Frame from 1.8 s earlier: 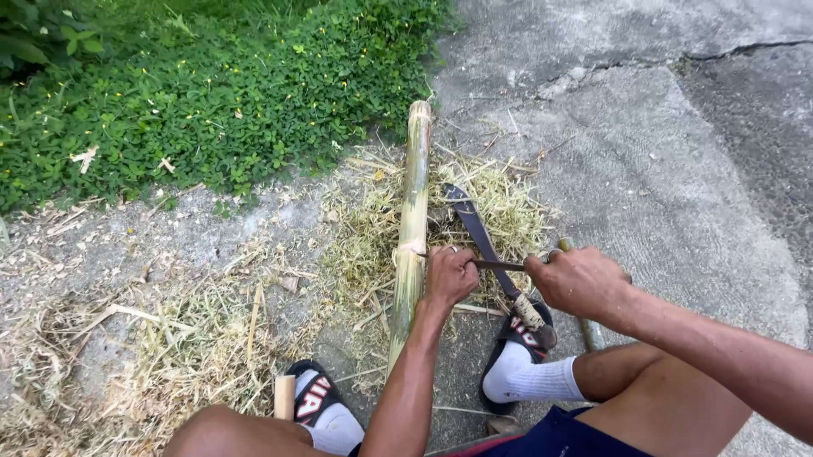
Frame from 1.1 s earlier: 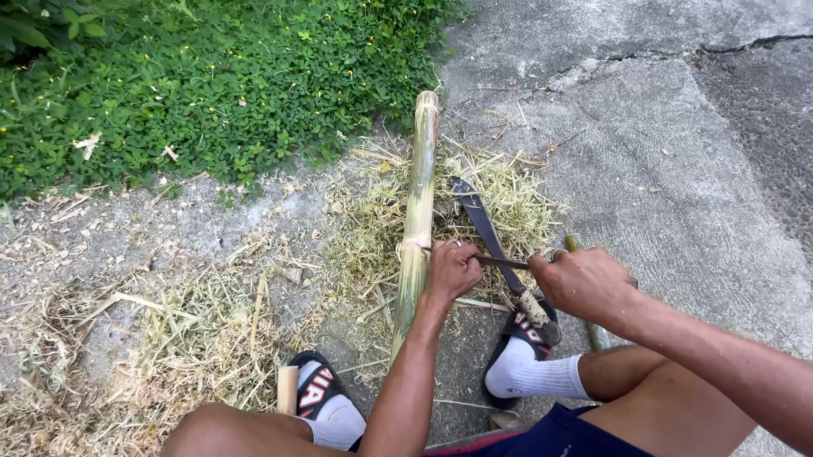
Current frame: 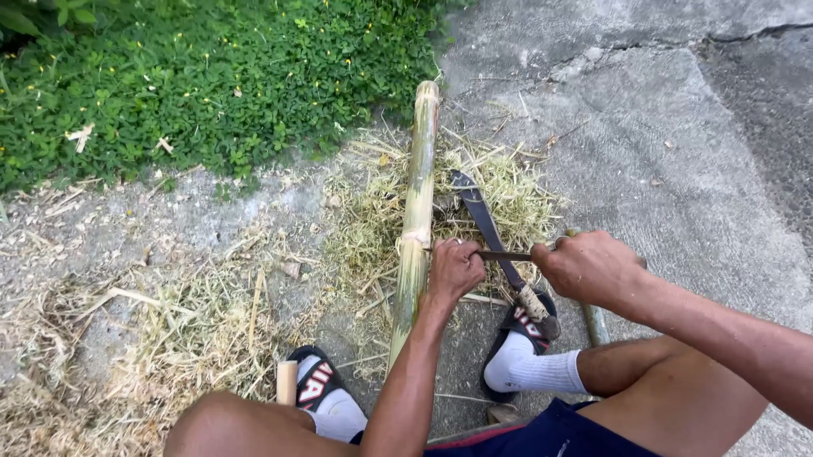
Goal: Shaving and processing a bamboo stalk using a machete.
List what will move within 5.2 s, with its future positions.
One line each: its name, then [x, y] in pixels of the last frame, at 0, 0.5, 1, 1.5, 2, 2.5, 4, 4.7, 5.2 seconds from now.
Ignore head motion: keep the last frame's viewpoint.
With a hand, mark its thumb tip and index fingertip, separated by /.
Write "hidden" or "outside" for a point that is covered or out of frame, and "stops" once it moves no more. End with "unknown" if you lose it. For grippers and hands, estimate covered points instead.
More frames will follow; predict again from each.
right hand: [547, 262]/[556, 261] [547, 262]/[565, 265] [546, 269]/[555, 266] [544, 265]/[555, 265] [546, 267]/[558, 268] [539, 278]/[553, 276] [541, 283]/[556, 281] [541, 281]/[554, 279] [543, 277]/[557, 275]

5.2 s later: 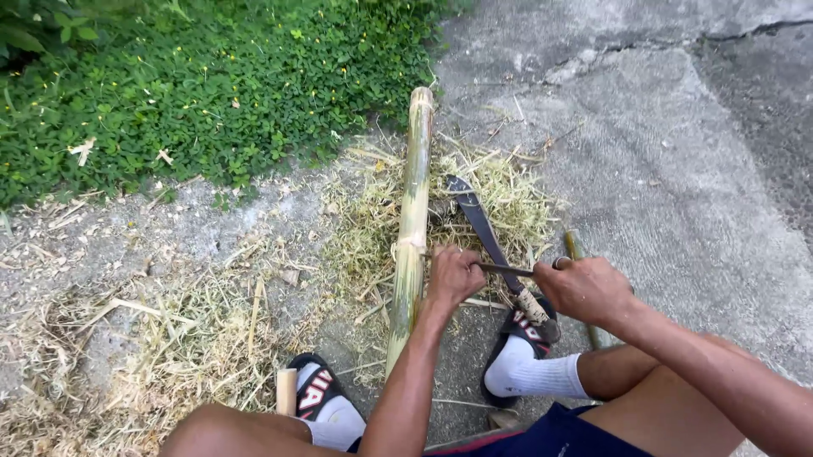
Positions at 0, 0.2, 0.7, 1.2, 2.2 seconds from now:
long shaved bamboo stalk: [412, 234] [412, 234] [412, 234] [397, 263] [359, 144]
pointed knife with dark handle: [504, 269] [504, 261] [505, 263] [552, 196] [484, 250]
left hand: [470, 259]/[480, 262] [467, 260]/[478, 263] [467, 261]/[480, 260] [422, 340]/[372, 280] [302, 11]/outside
right hand: [537, 276]/[552, 274] [538, 274]/[553, 271] [541, 276]/[556, 276] [557, 260]/[563, 248] [462, 367]/[475, 312]

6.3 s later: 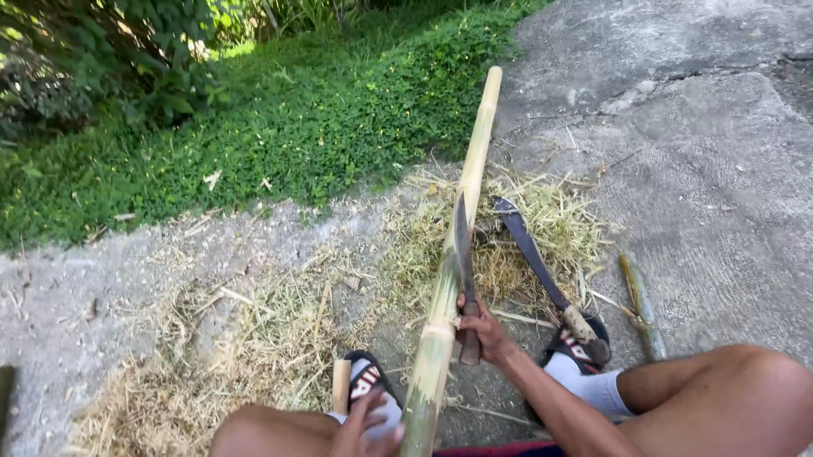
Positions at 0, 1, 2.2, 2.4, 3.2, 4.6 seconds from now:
long shaved bamboo stalk: [451, 279] [458, 260] [454, 257] [453, 258] [456, 263] [392, 249]
pointed knife with dark handle: [465, 269] [441, 304] [470, 252] [450, 289] [451, 297] [463, 239]
left hand: [400, 434]/[410, 429] [445, 360]/[437, 343] [446, 355]/[434, 333] [446, 357]/[430, 319] [447, 354]/[434, 322] [317, 372]/[261, 358]
right hand: [457, 321]/[460, 301] [478, 321]/[490, 314] [491, 296]/[498, 298] [482, 306]/[496, 307] [483, 311]/[497, 310] [496, 270]/[496, 281]

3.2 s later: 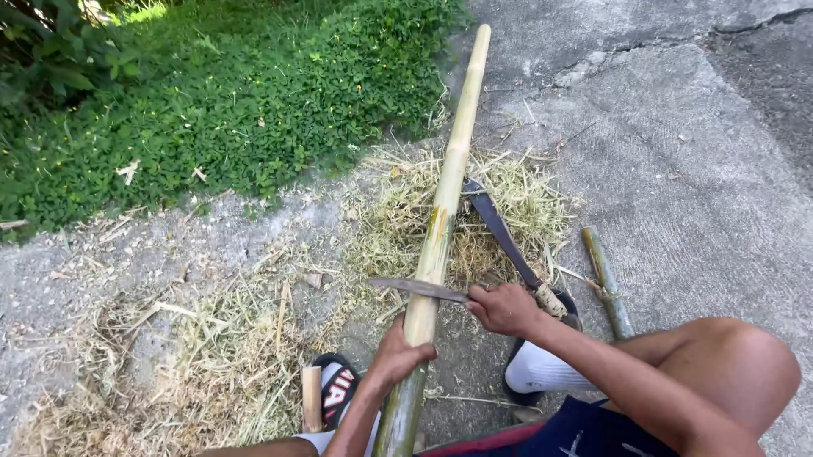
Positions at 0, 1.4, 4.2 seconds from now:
long shaved bamboo stalk: [434, 254] [376, 257] [321, 239]
pointed knife with dark handle: [429, 289] [442, 230] [350, 238]
left hand: [432, 353]/[413, 317] [300, 418]/[226, 408] [99, 434]/[102, 431]
right hand: [464, 303]/[478, 299] [480, 262]/[478, 271] [402, 254]/[411, 274]

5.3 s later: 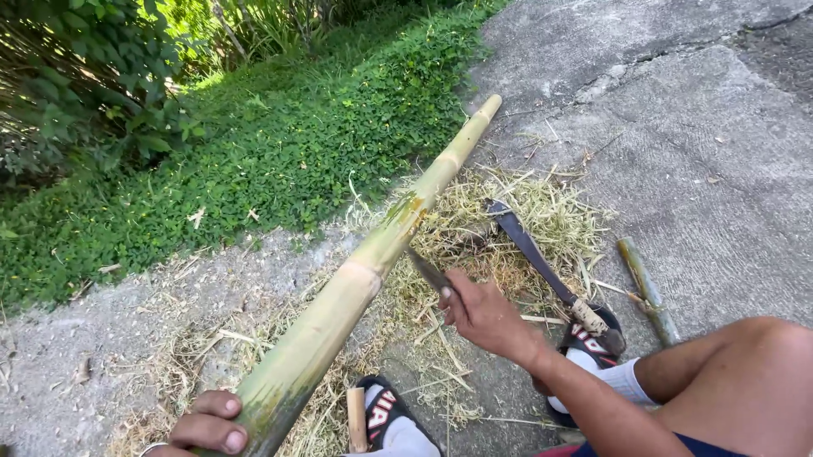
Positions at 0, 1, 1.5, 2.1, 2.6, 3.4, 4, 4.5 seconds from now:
pointed knife with dark handle: [432, 275] [425, 279] [422, 275] [415, 285] [420, 276] [422, 280] [421, 286] [418, 291]
left hand: [210, 456]/[206, 455] [254, 448]/[251, 456] [228, 442]/[223, 456] [230, 440]/[229, 451] [227, 446]/[225, 456] [224, 450]/outside [226, 456]/outside [223, 447]/[230, 451]
right hand: [446, 292]/[443, 285] [451, 304]/[430, 262] [449, 304]/[427, 266] stops

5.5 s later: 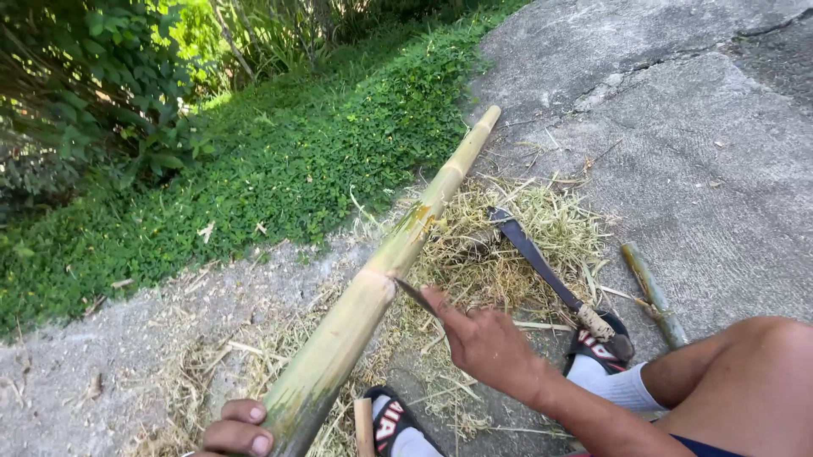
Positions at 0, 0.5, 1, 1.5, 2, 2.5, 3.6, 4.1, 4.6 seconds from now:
long shaved bamboo stalk: [373, 281] [374, 281] [376, 281] [371, 277] [365, 280] [361, 283] stops
pointed knife with dark handle: [419, 298] [421, 294] [429, 280] [424, 278] [492, 381] [419, 291] [388, 262] [390, 251] [416, 214]
right hand: [451, 312]/[429, 273] [454, 314]/[430, 278] [456, 304]/[432, 270] [450, 300]/[428, 266] [492, 379]/[490, 373] [459, 341]/[458, 311] [431, 280]/[438, 287] [436, 279]/[445, 285] [448, 250]/[456, 260]

